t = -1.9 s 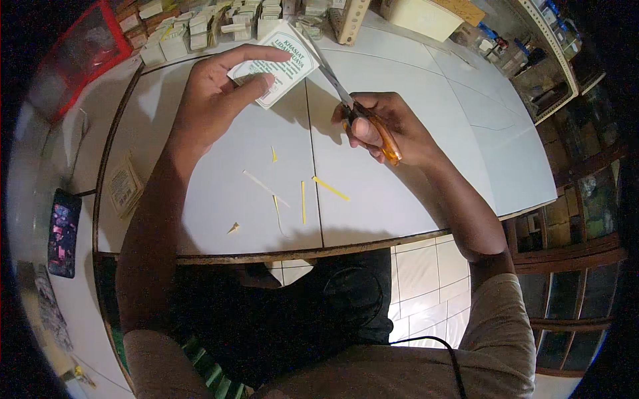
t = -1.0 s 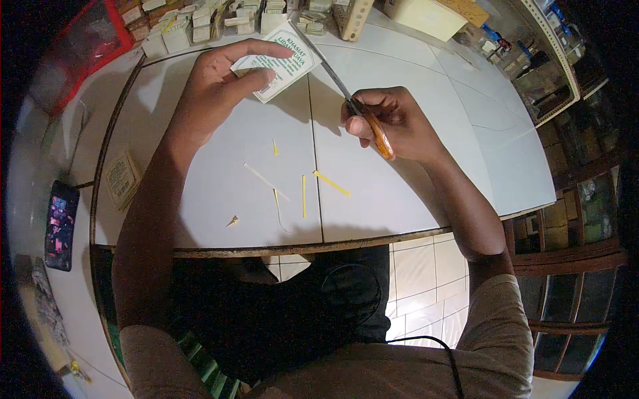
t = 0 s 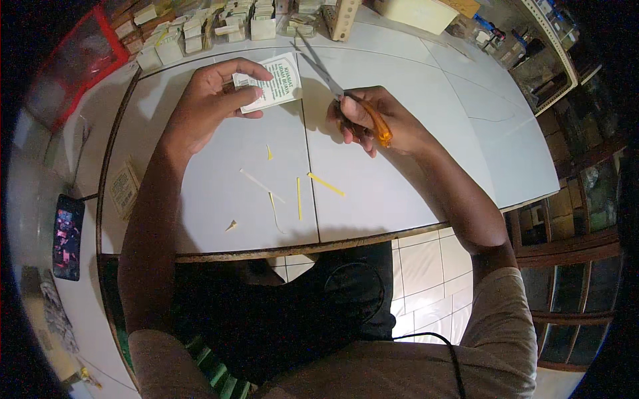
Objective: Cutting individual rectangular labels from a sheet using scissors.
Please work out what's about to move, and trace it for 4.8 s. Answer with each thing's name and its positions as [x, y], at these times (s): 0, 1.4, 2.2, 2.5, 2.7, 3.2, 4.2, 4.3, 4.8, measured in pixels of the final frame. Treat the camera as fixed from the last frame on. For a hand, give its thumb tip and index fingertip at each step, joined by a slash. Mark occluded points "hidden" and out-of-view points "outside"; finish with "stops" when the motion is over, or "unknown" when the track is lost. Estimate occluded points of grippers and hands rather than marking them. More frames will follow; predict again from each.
orange-handled scissors: [344, 97] [336, 108] [338, 109] [337, 109] [335, 110] [334, 110] [340, 98] [339, 99] [337, 107]
white labels with green print: [270, 83] [268, 74] [268, 71] [268, 72] [273, 78] [283, 91] [271, 100] [262, 95] [265, 57]
left hand: [260, 93]/[269, 78] [263, 90]/[269, 69] [262, 87]/[271, 69] [263, 86]/[272, 68] [266, 92]/[272, 76] [275, 105]/[283, 88] [261, 110]/[267, 104] [259, 101]/[264, 96] [261, 70]/[266, 56]
right hand: [341, 95]/[339, 125] [333, 122]/[336, 134] [328, 125]/[344, 138] [327, 123]/[344, 141] [327, 127]/[345, 143] [322, 124]/[339, 141] [342, 105]/[336, 126] [341, 110]/[335, 128] [330, 120]/[334, 140]

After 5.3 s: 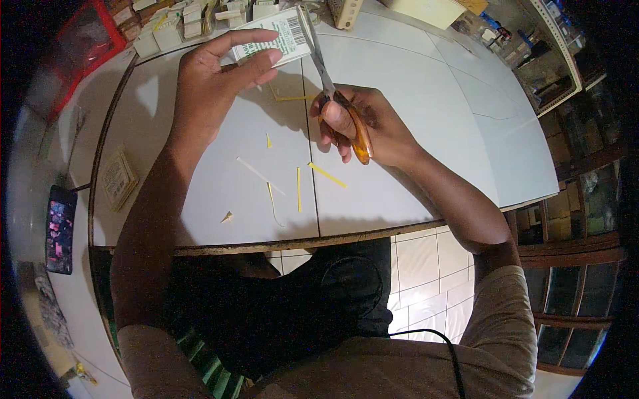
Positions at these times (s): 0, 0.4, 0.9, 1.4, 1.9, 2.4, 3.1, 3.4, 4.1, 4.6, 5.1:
orange-handled scissors: [332, 94] [332, 93] [325, 93] [323, 95] [323, 95] [348, 70] [348, 75] [348, 78] [344, 83] [338, 91] [342, 90]
white labels with green print: [274, 41] [273, 39] [267, 40] [266, 42] [268, 50] [271, 62] [277, 54] [282, 62] [283, 67] [266, 52] [272, 63]
left hand: [273, 55]/[274, 39] [272, 52]/[276, 36] [267, 51]/[269, 37] [265, 54]/[269, 39] [268, 60]/[271, 45] [265, 73]/[269, 61] [263, 65]/[262, 47] [265, 70]/[276, 62] [266, 80]/[276, 72] [263, 65]/[268, 48] [270, 82]/[278, 65]
right hand: [325, 105]/[316, 119] [323, 103]/[318, 119] [305, 110]/[314, 124] [306, 114]/[314, 125] [303, 111]/[314, 124] [354, 66]/[327, 97] [345, 83]/[331, 99] [342, 86]/[334, 102] [334, 94]/[335, 108] [333, 111]/[331, 119] [344, 111]/[336, 119]

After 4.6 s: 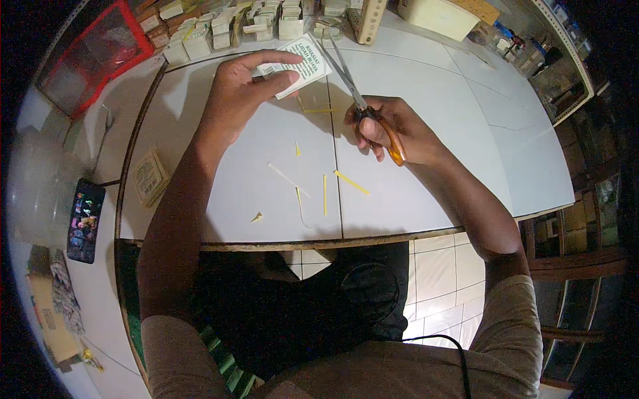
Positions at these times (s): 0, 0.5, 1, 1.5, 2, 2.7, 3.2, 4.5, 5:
left hand: [295, 79]/[299, 63] [301, 95]/[308, 79] [303, 88]/[312, 74] [296, 80]/[295, 68] [313, 81]/[315, 64] [320, 84]/[321, 67] [317, 85]/[318, 67] [312, 84]/[316, 67] [308, 87]/[314, 72]
right hand: [358, 124]/[355, 131] [368, 124]/[360, 131] [368, 127]/[357, 133] [360, 128]/[351, 135] [351, 127]/[350, 135] [359, 126]/[349, 130] [355, 125]/[353, 133] [351, 130]/[371, 141] [357, 131]/[369, 137]

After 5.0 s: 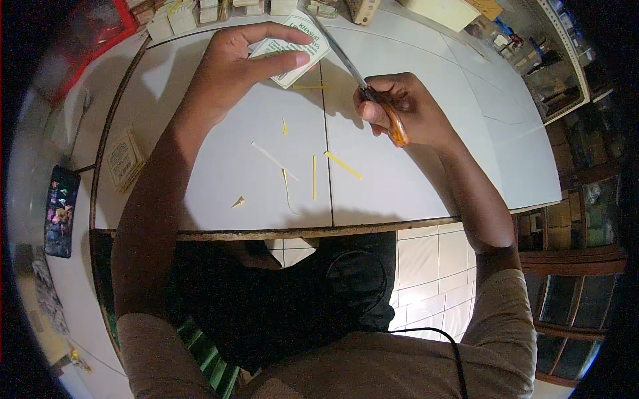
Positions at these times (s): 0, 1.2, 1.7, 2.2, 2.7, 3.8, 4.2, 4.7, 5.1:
orange-handled scissors: [366, 92] [377, 90] [378, 92] [379, 91] [377, 83] [373, 84] [372, 85] [377, 74] [367, 84]
white labels with green print: [293, 50] [291, 58] [289, 60] [286, 59] [292, 53] [302, 62] [300, 62] [293, 58] [290, 56]
left hand: [300, 61]/[308, 46] [298, 70]/[304, 55] [298, 71]/[303, 58] [293, 70]/[301, 52] [295, 65]/[303, 44] [305, 75]/[313, 56] [303, 76]/[311, 58] [297, 70]/[296, 50] [293, 71]/[303, 61]
right hand: [354, 111]/[364, 119] [373, 109]/[378, 118] [375, 111]/[381, 118] [373, 111]/[383, 117] [378, 98]/[374, 114] [373, 98]/[369, 116] [371, 102]/[371, 115] [391, 86]/[368, 104] [372, 101]/[360, 111]

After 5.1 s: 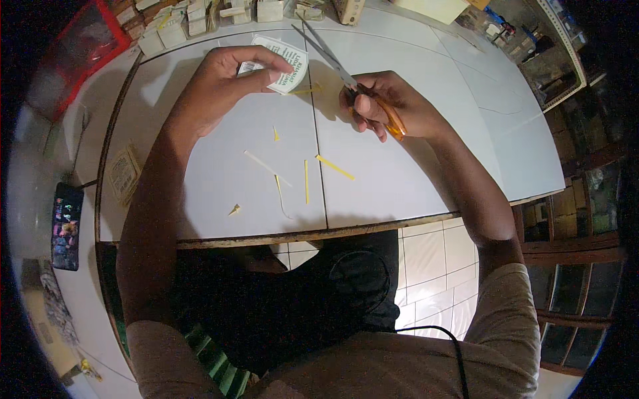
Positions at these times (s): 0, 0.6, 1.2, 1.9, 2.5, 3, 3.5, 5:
orange-handled scissors: [353, 85] [347, 90] [345, 91] [342, 91] [342, 92] [343, 91] [342, 92] [366, 54]
white labels with green print: [276, 64] [280, 42] [281, 41] [280, 42] [279, 42] [283, 47] [284, 50] [174, 60]
left hand: [280, 78]/[290, 67] [280, 60]/[287, 37] [282, 59]/[290, 37] [280, 59]/[287, 39] [278, 60]/[285, 37] [281, 64]/[290, 41] [283, 69]/[291, 46] [165, 68]/[166, 42]
right hand: [357, 102]/[349, 112] [344, 104]/[343, 125] [341, 102]/[346, 126] [329, 105]/[341, 126] [326, 111]/[343, 127] [326, 109]/[342, 125] [326, 111]/[336, 121] [352, 81]/[361, 60]

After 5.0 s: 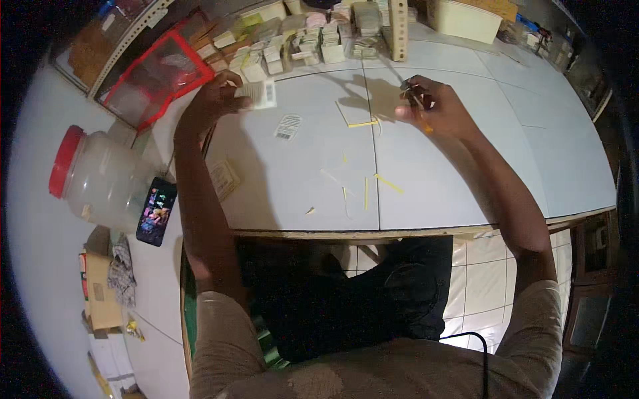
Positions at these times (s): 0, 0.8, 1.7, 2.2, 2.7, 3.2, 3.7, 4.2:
white labels with green print: [258, 95] [391, 103] [286, 130] stops
green-printed label with yellowish backing: [224, 179] [224, 179] [224, 179] [224, 179] [224, 179] [219, 174] [210, 170] [190, 139]
left hand: [254, 103]/[251, 83] [380, 110]/[377, 96] [374, 237]/[364, 214] [313, 226]/[308, 208] [208, 186]/[205, 174] [222, 182]/[200, 165] [198, 175]/[193, 168] [173, 128]/[181, 120]
right hand: [399, 113]/[406, 94] [410, 97]/[394, 98] [409, 92]/[396, 91] [400, 98]/[389, 94] [407, 97]/[396, 92] [406, 98]/[395, 94] stops

